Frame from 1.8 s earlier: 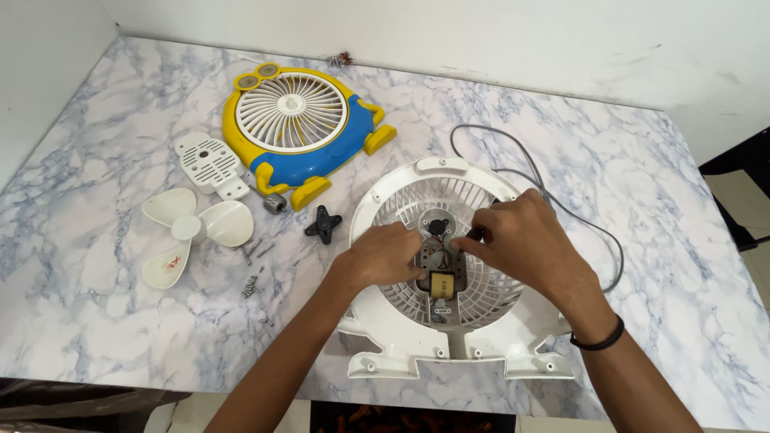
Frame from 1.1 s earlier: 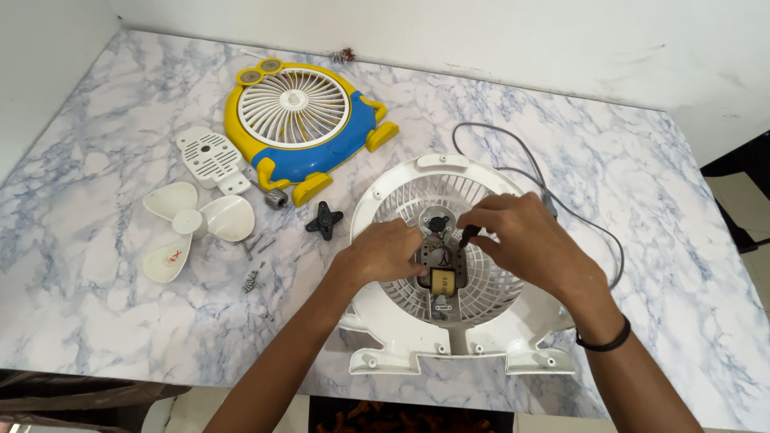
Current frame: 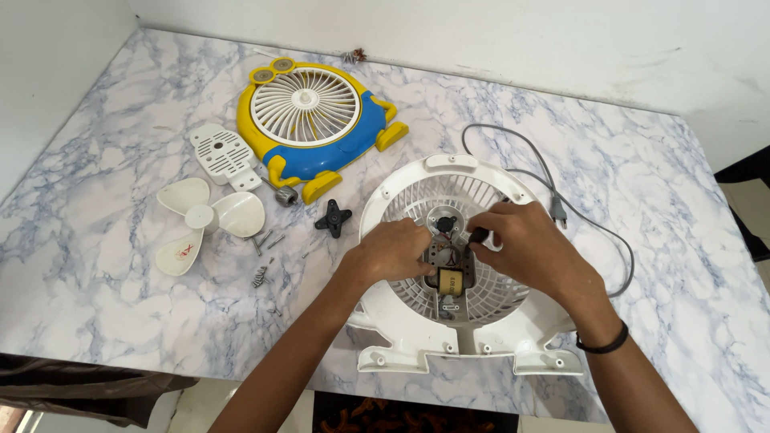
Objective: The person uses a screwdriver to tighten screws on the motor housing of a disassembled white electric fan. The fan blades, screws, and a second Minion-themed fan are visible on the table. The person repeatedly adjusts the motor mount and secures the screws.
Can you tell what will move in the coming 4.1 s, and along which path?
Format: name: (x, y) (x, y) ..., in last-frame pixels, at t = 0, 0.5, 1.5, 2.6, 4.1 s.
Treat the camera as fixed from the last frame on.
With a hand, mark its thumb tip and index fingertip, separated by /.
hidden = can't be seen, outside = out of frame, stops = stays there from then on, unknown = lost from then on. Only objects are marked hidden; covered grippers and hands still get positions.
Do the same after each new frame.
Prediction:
black-handled screwdriver: (478, 237) (483, 234) (482, 233) (466, 235) (439, 242)
left hand: (429, 275)/(410, 258) (427, 278)/(412, 254) (427, 275)/(414, 253) (413, 264)/(414, 254) (393, 249)/(392, 228)
right hand: (473, 246)/(469, 227) (471, 243)/(478, 232) (470, 244)/(470, 226) (453, 242)/(460, 226) (435, 256)/(435, 238)

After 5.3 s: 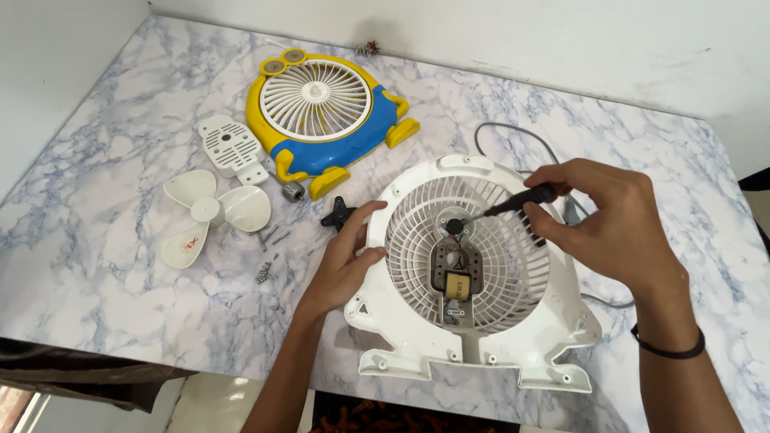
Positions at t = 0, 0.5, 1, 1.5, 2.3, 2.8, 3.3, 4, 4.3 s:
black-handled screwdriver: (511, 203) (474, 241) (461, 236) (450, 246) (451, 249) (458, 245) (505, 249) (490, 255) (491, 248)
left hand: (381, 254)/(385, 203) (369, 255)/(358, 188) (370, 255)/(364, 190) (369, 254)/(370, 196) stops
right hand: (532, 211)/(532, 181) (478, 258)/(469, 228) (462, 250)/(456, 227) (440, 264)/(455, 250) (436, 259)/(460, 250) (449, 261)/(455, 243) (501, 257)/(509, 241) (492, 273)/(477, 251) (481, 261)/(486, 250)

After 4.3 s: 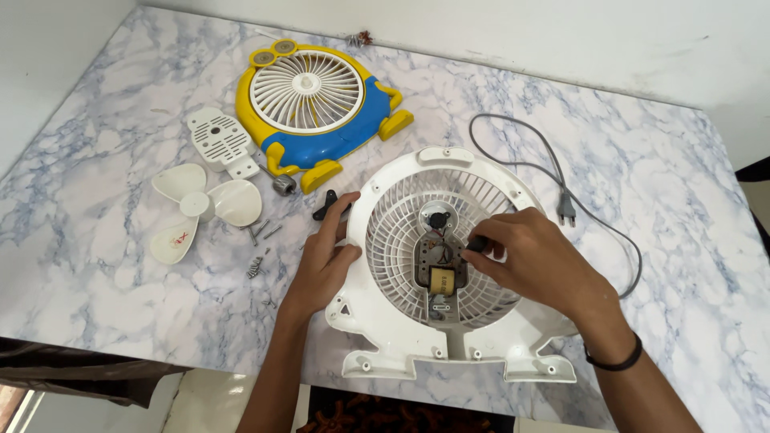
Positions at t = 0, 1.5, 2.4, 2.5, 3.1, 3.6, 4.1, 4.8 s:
black-handled screwdriver: (476, 244) (479, 238) (468, 238) (468, 239) (483, 245) (480, 247) (489, 246) (533, 225)
left hand: (354, 251)/(355, 194) (442, 290)/(457, 224) (441, 289)/(456, 232) (438, 288)/(453, 235) (433, 298)/(453, 247) (436, 298)/(454, 251) (436, 294)/(460, 233) (433, 296)/(452, 240)
right hand: (466, 257)/(472, 246) (474, 260)/(468, 233) (470, 251)/(459, 230) (470, 255)/(460, 232) (478, 262)/(474, 238) (483, 262)/(472, 242) (478, 262)/(494, 243) (544, 211)/(539, 193)

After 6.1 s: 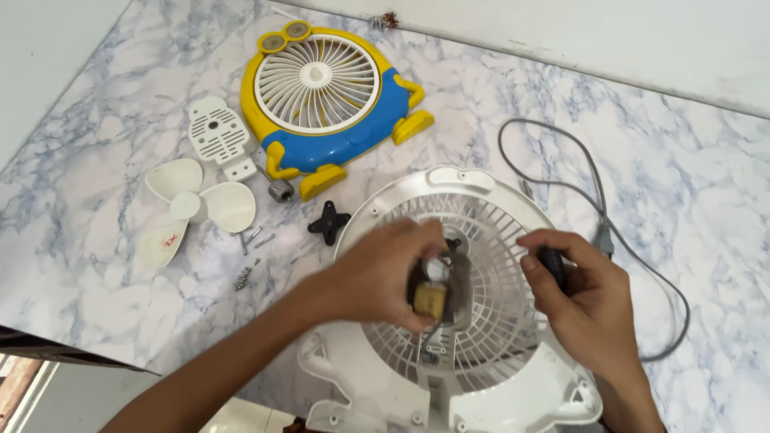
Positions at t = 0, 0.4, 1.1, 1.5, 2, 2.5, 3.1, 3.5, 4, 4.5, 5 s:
black-handled screwdriver: (551, 265) (529, 278) (514, 270) (525, 272) (538, 280) (533, 304) (494, 364) (500, 381) (505, 375) (504, 370) (507, 361)
fan motor with yellow coil: (430, 290) (443, 286) (460, 288) (469, 277) (481, 285) (480, 324) (451, 362) (455, 366) (458, 364) (458, 361) (462, 356)
black motor bearing bracket: (328, 223) (328, 223) (328, 223) (321, 215) (322, 202) (456, 241) (468, 279) (457, 294) (466, 296) hidden hidden
left hand: (426, 323)/(433, 258) (437, 323)/(438, 251) (376, 278)/(376, 224) (309, 236)/(297, 219) (323, 220)/(313, 201) (435, 246)/(446, 233) (454, 281)/(458, 266) (436, 292)/(446, 288) (461, 282)/(465, 281) stops
right hand: (526, 261)/(523, 245) (496, 283)/(497, 247) (465, 289)/(484, 284) (472, 281)/(500, 296) (489, 284)/(516, 301) (491, 332)/(497, 320) (484, 370)/(457, 346) (492, 366)/(470, 348) (502, 366)/(474, 343) (490, 364)/(470, 342) (494, 370)/(470, 332)

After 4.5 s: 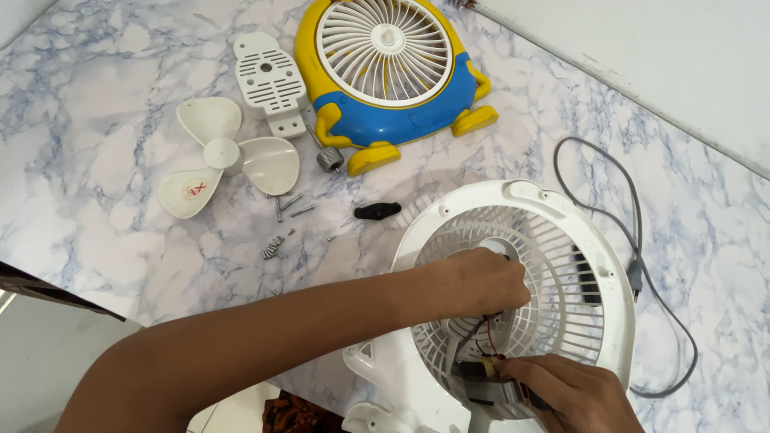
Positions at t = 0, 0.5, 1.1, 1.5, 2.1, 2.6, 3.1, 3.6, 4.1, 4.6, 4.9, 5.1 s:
black-handled screwdriver: (538, 399) (537, 389) (541, 365) (538, 349) (539, 347) (527, 322) (506, 294) (498, 284) (509, 283) (538, 317) (546, 295) (569, 290)
fan motor with yellow coil: (488, 380) (489, 374) (495, 364) (490, 354) (494, 353) (492, 344) (479, 326) (481, 317) (484, 317) (492, 329) (505, 325) (492, 312)
black motor bearing bracket: hidden hidden (491, 314) (489, 308) (477, 301) (472, 298) (472, 298) (472, 298) (472, 298) (472, 298) hidden hidden
left hand: (491, 298)/(493, 297) (493, 300)/(497, 299) (496, 298)/(500, 298) (495, 297)/(494, 291) (487, 291)/(490, 289) (505, 265)/(503, 249) (410, 311)/(413, 253) (430, 308)/(437, 265) (454, 313)/(469, 284) (512, 287)/(521, 276) (522, 316)/(526, 273) (509, 290)/(518, 271)
right hand: (521, 390)/(506, 365) (519, 393)/(503, 353) (514, 370)/(519, 333) (509, 363)/(504, 318) (509, 364)/(510, 323) (498, 339)/(504, 304) (485, 318)/(475, 282) (481, 307)/(477, 280) (491, 299)/(486, 281) (525, 328)/(513, 297) (533, 310)/(527, 289) (544, 298)/(530, 288)

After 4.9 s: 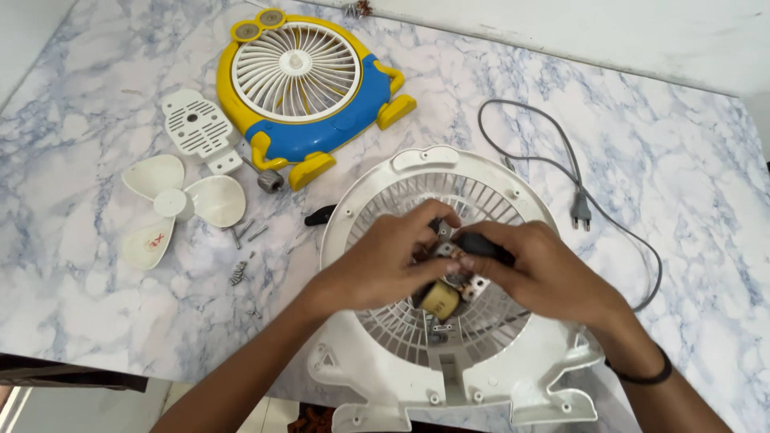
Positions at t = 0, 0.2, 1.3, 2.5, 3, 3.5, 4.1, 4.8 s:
black-handled screwdriver: (481, 247) (493, 234) (469, 302) (472, 322) (474, 319) (468, 326) (473, 309) (477, 306)
fan motor with yellow coil: (449, 284) (429, 275) (432, 265) (438, 267) (437, 283) (432, 295) (426, 300) (438, 300)
left hand: (453, 270)/(452, 232) (436, 250)/(443, 231) (431, 237)/(431, 226) (431, 244)/(428, 230) (435, 258)/(430, 241) (438, 269)/(449, 235) (430, 267)/(442, 257) (435, 272)/(449, 261)
right hand: (472, 263)/(465, 247) (472, 248)/(461, 244) (464, 314)/(447, 298) (487, 330)/(447, 299) (485, 327)/(456, 311) (481, 337)/(452, 322) (474, 321)/(456, 292) (476, 319)/(465, 301)

